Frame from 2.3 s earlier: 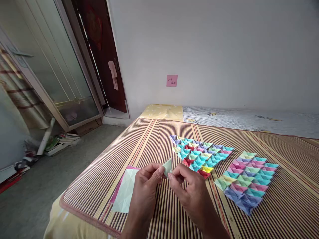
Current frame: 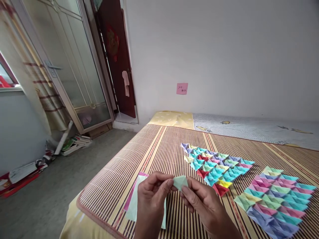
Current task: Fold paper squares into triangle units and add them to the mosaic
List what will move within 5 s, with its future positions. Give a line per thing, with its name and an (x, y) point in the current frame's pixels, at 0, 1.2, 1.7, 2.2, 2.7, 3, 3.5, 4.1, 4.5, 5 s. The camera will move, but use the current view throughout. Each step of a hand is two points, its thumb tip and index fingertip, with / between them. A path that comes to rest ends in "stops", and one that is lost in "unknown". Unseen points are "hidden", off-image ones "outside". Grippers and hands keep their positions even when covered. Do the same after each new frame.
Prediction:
small light green folded paper unit: (180, 183) (177, 183) (174, 181) (177, 177) (185, 179) (186, 180) (179, 183) (179, 182) (179, 180) (179, 184)
left hand: (173, 179)/(174, 181) (173, 178)/(171, 190) (169, 175)/(170, 183) (175, 178)/(172, 179) (180, 180)/(178, 185) (182, 184)/(179, 185) (183, 183)/(176, 183) (182, 186)/(177, 183) (181, 182)/(179, 183) (182, 181)/(175, 182)
right hand: (182, 185)/(179, 198) (177, 187)/(181, 202) (178, 184)/(183, 201) (183, 182)/(181, 178) (190, 183)/(185, 175) (191, 184)/(187, 180) (186, 184)/(178, 181) (187, 184)/(181, 183) (186, 181)/(183, 186) (186, 183)/(184, 187)

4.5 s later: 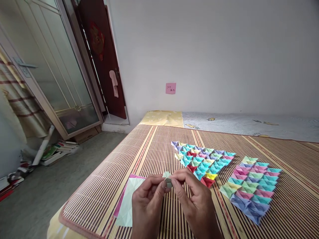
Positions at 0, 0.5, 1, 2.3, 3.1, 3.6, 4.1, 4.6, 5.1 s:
small light green folded paper unit: (167, 179) (168, 182) (168, 184) (171, 194) (175, 184) (178, 180) (179, 175) (175, 179) (172, 183)
left hand: (168, 181)/(167, 181) (169, 180)/(164, 181) (168, 178)/(167, 183) (169, 188)/(169, 196) (172, 184)/(171, 187) (178, 178)/(178, 179) (176, 177)/(176, 182) (177, 180)/(172, 176) (174, 181)/(174, 188)
right hand: (174, 179)/(171, 184) (174, 181)/(173, 185) (171, 181)/(171, 183) (169, 190)/(173, 203) (175, 186)/(177, 191) (186, 180)/(178, 179) (185, 179)/(184, 185) (183, 180)/(183, 187) (178, 181)/(178, 194)

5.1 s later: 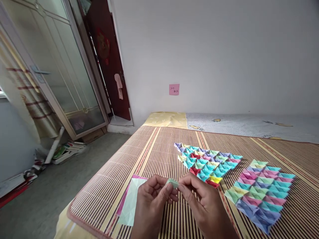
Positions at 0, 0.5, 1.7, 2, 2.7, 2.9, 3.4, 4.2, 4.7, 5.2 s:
left hand: (174, 182)/(174, 189) (169, 182)/(170, 193) (172, 185)/(170, 185) (172, 183)/(171, 184) (167, 177)/(168, 180) (168, 177)/(169, 182) (167, 180)/(168, 182) (163, 178)/(164, 180) (170, 181)/(168, 183) (168, 176)/(170, 178)
right hand: (178, 182)/(178, 195) (176, 185)/(174, 199) (179, 184)/(173, 187) (180, 182)/(175, 190) (180, 182)/(174, 189) (179, 182)/(172, 189) (179, 181)/(174, 189) (180, 184)/(174, 188) (178, 184)/(172, 187) (177, 181)/(173, 186)

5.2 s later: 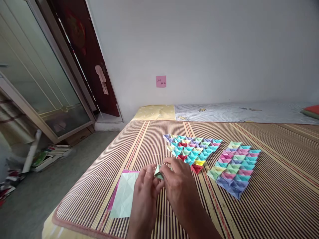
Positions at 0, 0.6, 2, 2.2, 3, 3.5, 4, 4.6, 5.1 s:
small light green folded paper unit: (159, 172) (159, 180) (163, 183) (157, 178) (159, 180) (168, 178) (168, 175) (153, 170) (162, 167)
left hand: (154, 167)/(157, 168) (154, 169)/(161, 170) (160, 170)/(165, 170) (153, 169)/(158, 159) (157, 171)/(165, 166) (161, 171)/(170, 168) (163, 171)/(166, 168) (146, 166)/(150, 158) (137, 165)/(143, 160)
right hand: (164, 170)/(160, 175) (164, 178)/(157, 178) (170, 171)/(164, 175) (165, 173)/(162, 175) (162, 178)/(158, 180) (168, 174)/(166, 178) (168, 176)/(163, 177) (167, 167)/(162, 168) (172, 168)/(166, 171)

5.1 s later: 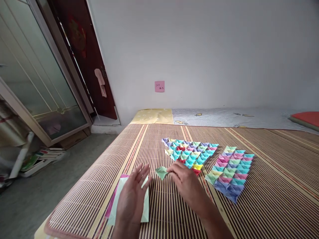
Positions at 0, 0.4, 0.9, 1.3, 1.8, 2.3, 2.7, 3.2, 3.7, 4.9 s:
small light green folded paper unit: (161, 173) (166, 143) hidden hidden hidden (164, 149) stops
light green creased paper square: (122, 193) (122, 193) (122, 193) (122, 193) (122, 193) (130, 202) (126, 202) (128, 201) (130, 190) (145, 183)
left hand: (137, 170)/(142, 165) (128, 169)/(134, 163) (123, 170)/(129, 166) (123, 170)/(129, 166) (118, 169)/(124, 165) (96, 177)/(101, 171) (93, 177)/(97, 171) (93, 177)/(96, 171) (100, 172)/(107, 169) (135, 176)/(138, 189)
right hand: (172, 173)/(166, 177) (167, 142)/(167, 138) unknown

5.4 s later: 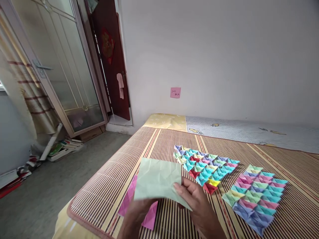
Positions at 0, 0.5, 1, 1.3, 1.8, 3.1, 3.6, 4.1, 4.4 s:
light green creased paper square: (159, 181) (162, 180) (161, 179) (160, 180) (163, 173) (177, 198) (174, 182) (178, 187) (186, 195)
left hand: (164, 190)/(160, 181) (156, 176)/(156, 191) (156, 175)/(157, 187) (155, 175)/(155, 187) (165, 181)/(165, 179) (172, 195)/(172, 193) (176, 187)/(166, 180) (179, 190)/(179, 190) (182, 189)/(181, 194)
right hand: (173, 182)/(169, 186) (170, 182)/(166, 179) (174, 181)/(168, 178) (179, 192)/(168, 181) (175, 181)/(177, 192) (181, 188)/(179, 196) (178, 183)/(176, 183) (180, 186)/(179, 184) (182, 188)/(184, 197)

